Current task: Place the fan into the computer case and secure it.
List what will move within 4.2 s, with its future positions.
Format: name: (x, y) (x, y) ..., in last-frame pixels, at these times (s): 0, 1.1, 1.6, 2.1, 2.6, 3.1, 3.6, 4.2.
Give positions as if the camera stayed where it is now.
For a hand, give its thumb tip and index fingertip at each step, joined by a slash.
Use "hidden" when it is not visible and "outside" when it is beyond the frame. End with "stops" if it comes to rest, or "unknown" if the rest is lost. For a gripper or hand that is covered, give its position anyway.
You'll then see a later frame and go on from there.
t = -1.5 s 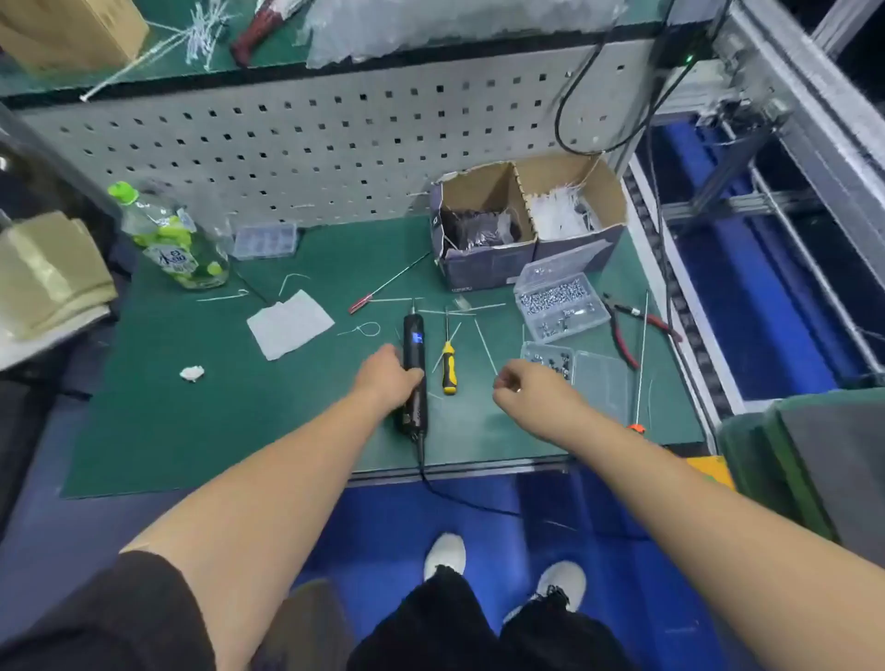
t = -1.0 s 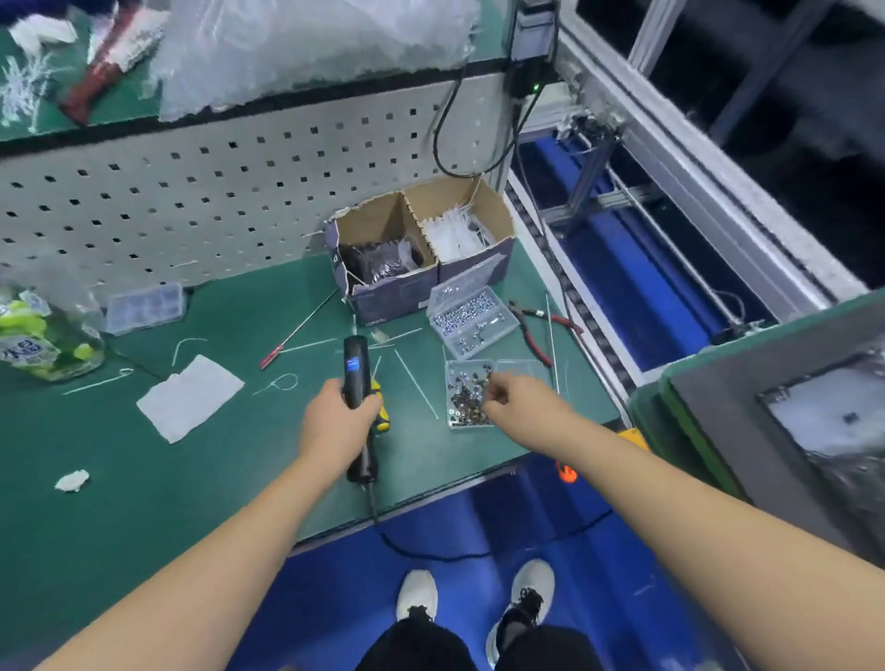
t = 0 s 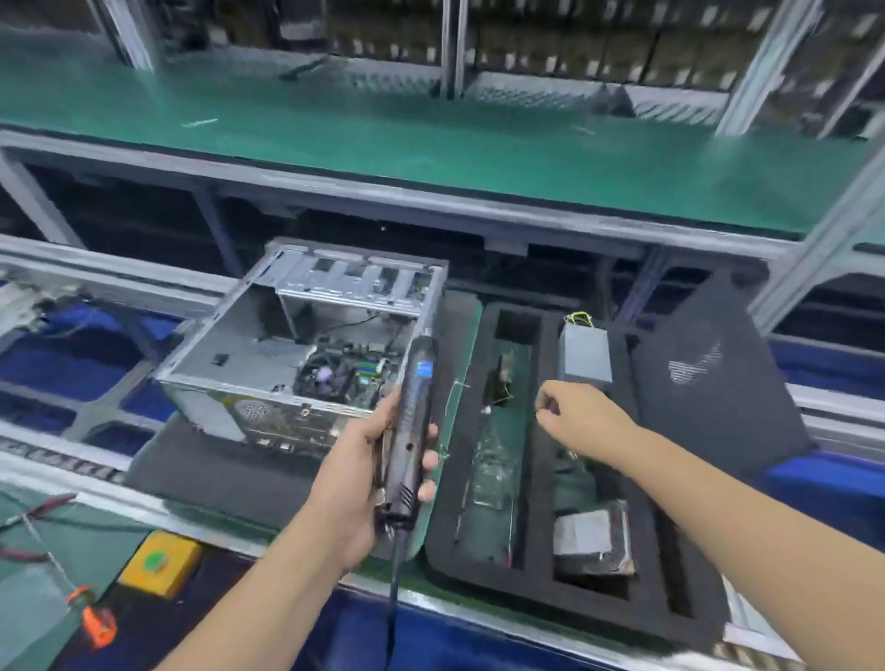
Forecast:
black electric screwdriver: (409, 432) (441, 416) (420, 438) (426, 415) (365, 382) (213, 299) (204, 301) (221, 312)
black case fan: (502, 379) (502, 379) (502, 379) (506, 374) (519, 336) (362, 307) (316, 297) (323, 270)
left hand: (406, 406)/(435, 401) (441, 386)/(461, 407) (425, 410)/(427, 423) (426, 389)/(433, 398) (362, 351)/(377, 359) (241, 277)/(251, 289) (232, 274)/(240, 280) (246, 277)/(257, 290)
right hand: (545, 408)/(542, 416) (634, 440)/(624, 446) (598, 440)/(597, 450) (528, 383)/(532, 388) (519, 328)/(526, 329) (345, 297)/(360, 281) (276, 261)/(277, 262) (295, 226)/(305, 243)

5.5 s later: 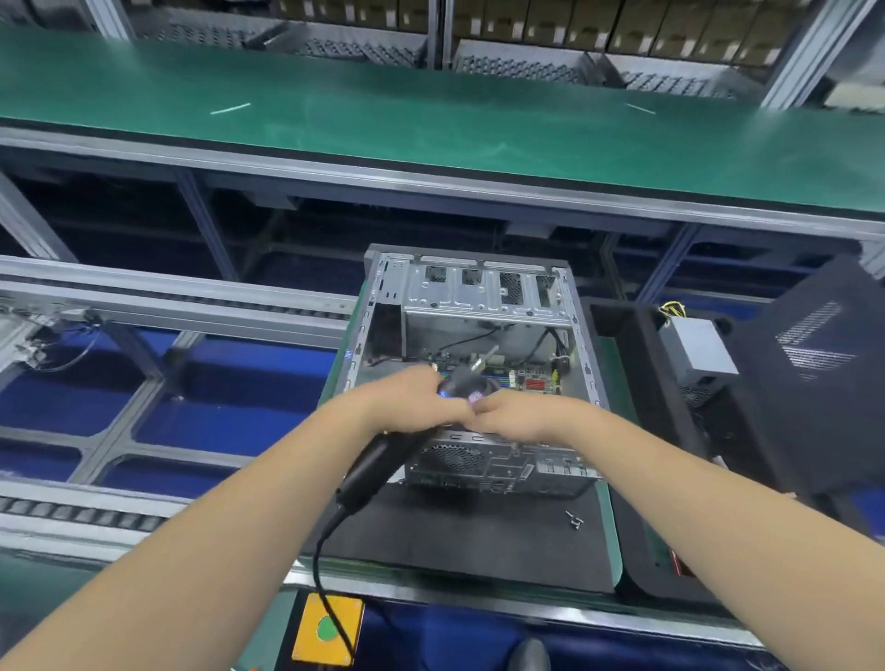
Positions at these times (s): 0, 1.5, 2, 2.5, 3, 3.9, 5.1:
black electric screwdriver: (401, 440) (608, 523) (584, 508) (584, 508) (583, 507) (642, 557) (580, 524)
left hand: (477, 415)/(445, 419) (488, 419)/(474, 421) (490, 423)/(474, 444) (487, 424)/(497, 434) (490, 424)/(490, 435) (495, 423)/(505, 430) (490, 385)/(491, 407)
right hand: (463, 420)/(459, 432) (601, 538)/(617, 546) (587, 521)/(589, 515) (581, 517)/(579, 504) (579, 517)/(579, 505) (577, 489)/(589, 505) (514, 460)/(527, 458)

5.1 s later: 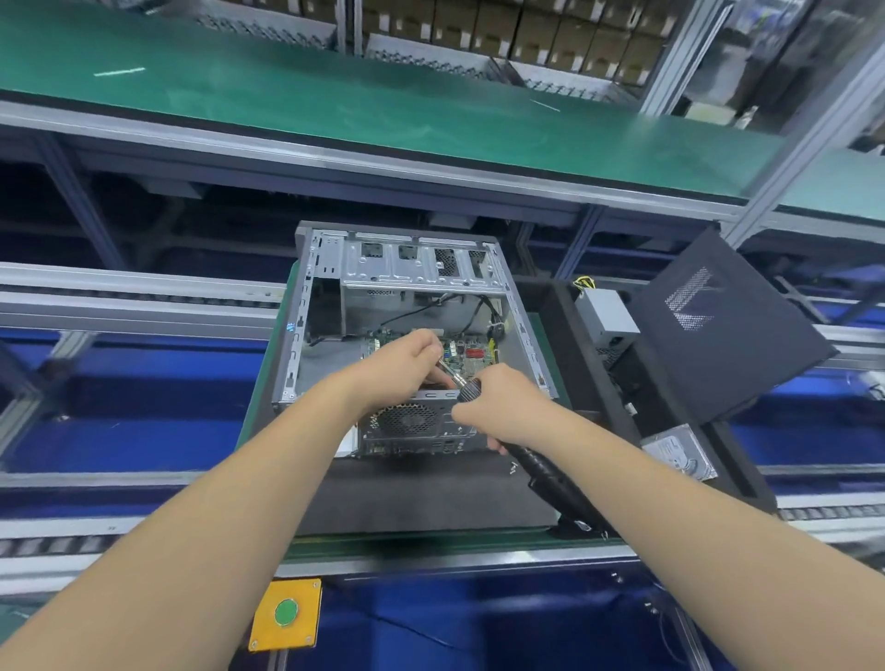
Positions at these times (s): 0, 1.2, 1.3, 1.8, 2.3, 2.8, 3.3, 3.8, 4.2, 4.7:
black electric screwdriver: (528, 459) (533, 464) (536, 464) (533, 465) (502, 454) (464, 441) (478, 469) (512, 566) (487, 566) (470, 552)
left hand: (439, 343)/(442, 363) (441, 354)/(441, 372) (440, 353)/(441, 370) (442, 344)/(451, 367) (469, 357)/(461, 388) (455, 345)/(452, 377) (430, 322)/(446, 362) (438, 379)/(448, 387) (437, 376)/(435, 385) (441, 378)/(434, 392)
right hand: (466, 411)/(477, 409) (469, 413)/(484, 419) (470, 413)/(485, 418) (473, 417)/(488, 421) (441, 402)/(469, 353) (426, 419)/(451, 393) (450, 428)/(455, 416) (468, 474)/(469, 477) (442, 467)/(443, 445) (434, 447)/(441, 409)

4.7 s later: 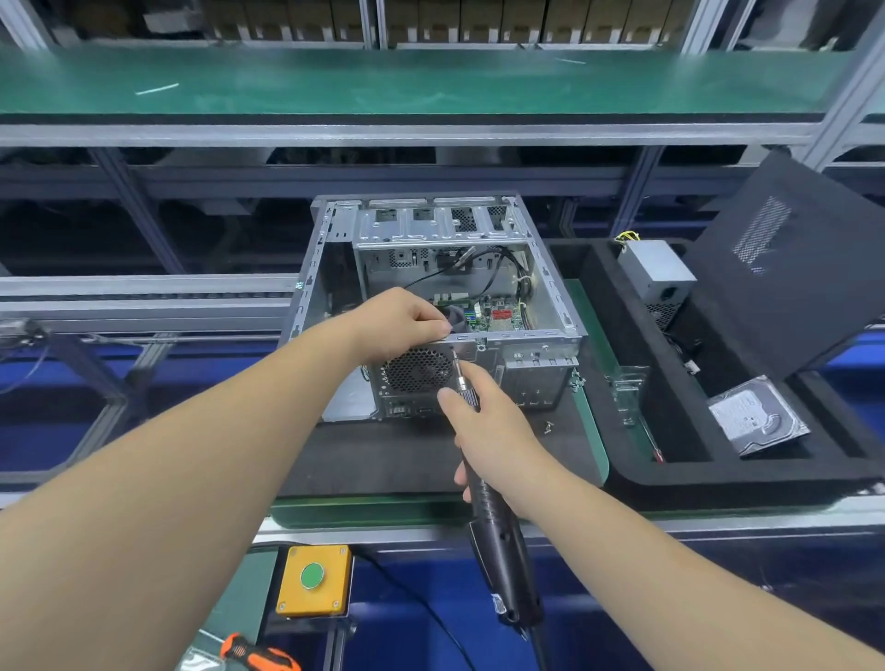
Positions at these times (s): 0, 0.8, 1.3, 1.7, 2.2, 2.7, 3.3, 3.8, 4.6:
black electric screwdriver: (491, 505) (484, 498) (480, 499) (485, 497) (480, 493) (492, 486) (492, 490) (490, 463) (497, 460)
left hand: (450, 322)/(446, 340) (448, 321)/(432, 343) (447, 323)/(428, 347) (462, 347)/(451, 335) (461, 344)/(453, 338) (461, 346)/(454, 340) (439, 306)/(457, 319) (447, 336)/(445, 335) (438, 321)/(443, 330)
right hand: (444, 391)/(453, 356) (441, 384)/(450, 351) (443, 382)/(449, 352) (439, 410)/(467, 399) (431, 415)/(464, 412) (459, 431)/(472, 399) (455, 436)/(459, 401) (455, 416)/(458, 376) (456, 409)/(448, 396)

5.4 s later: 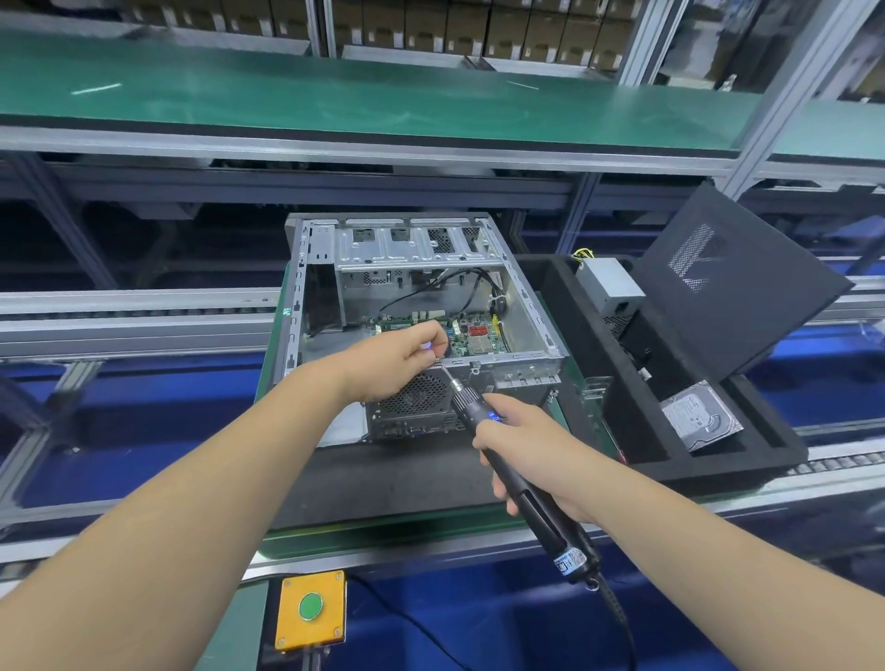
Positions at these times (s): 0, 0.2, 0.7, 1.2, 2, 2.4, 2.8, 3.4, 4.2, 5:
black electric screwdriver: (520, 481) (519, 476) (517, 474) (518, 473) (510, 477) (530, 507) (507, 515) (494, 526) (495, 512) (489, 500)
left hand: (432, 351)/(436, 359) (431, 351)/(436, 359) (437, 352)/(436, 364) (436, 347)/(434, 362) (432, 343)/(438, 361) (447, 353)/(443, 371) (431, 389)/(454, 366) (432, 388)/(454, 365) (446, 377)/(450, 359) (447, 377)/(453, 361)
right hand: (478, 440)/(469, 434) (478, 438)/(466, 430) (477, 438)/(468, 432) (477, 435)/(462, 426) (467, 453)/(475, 435) (486, 469)/(487, 454) (475, 536)/(474, 456) (459, 547)/(468, 432) (458, 530)/(464, 423) (455, 517)/(464, 415)

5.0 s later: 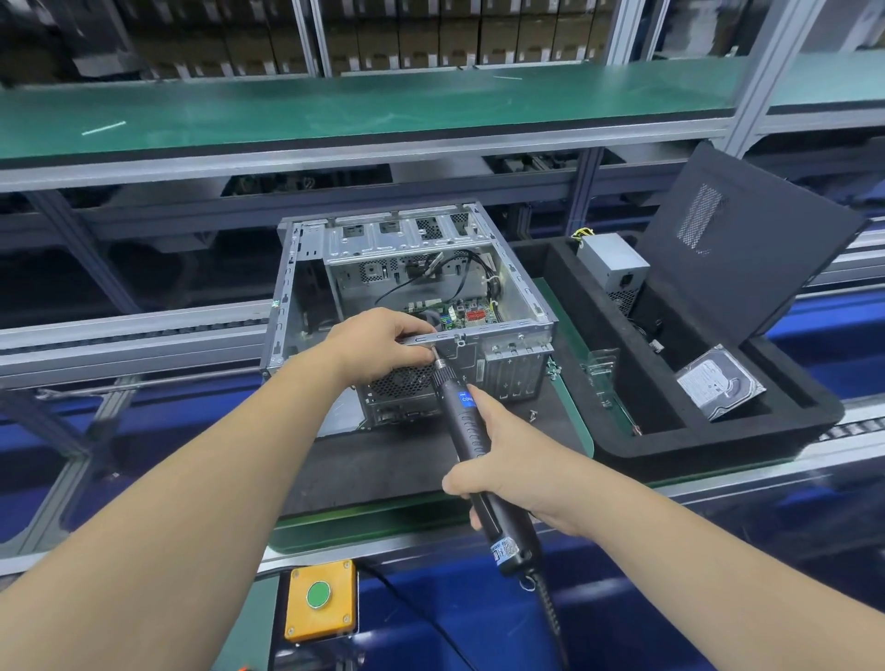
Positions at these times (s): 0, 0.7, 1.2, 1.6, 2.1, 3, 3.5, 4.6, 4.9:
black electric screwdriver: (480, 468) (480, 473) (487, 481) (492, 484) (501, 483) (501, 485) (493, 479) stops
black case fan: (401, 379) (400, 379) (401, 376) (400, 373) (405, 336) (403, 370) stops
left hand: (434, 352)/(440, 337) (431, 358)/(436, 341) (425, 346)/(437, 337) (411, 329)/(424, 335) (398, 297)/(411, 312) (424, 319)/(436, 334) (426, 322)/(433, 336) (440, 327)/(426, 343) (438, 326)/(424, 342)
right hand: (442, 484)/(452, 387) (443, 490)/(450, 388) (452, 501)/(457, 394) (456, 508)/(457, 397) (470, 504)/(464, 393) (469, 505)/(465, 394) (459, 501)/(454, 391) stops

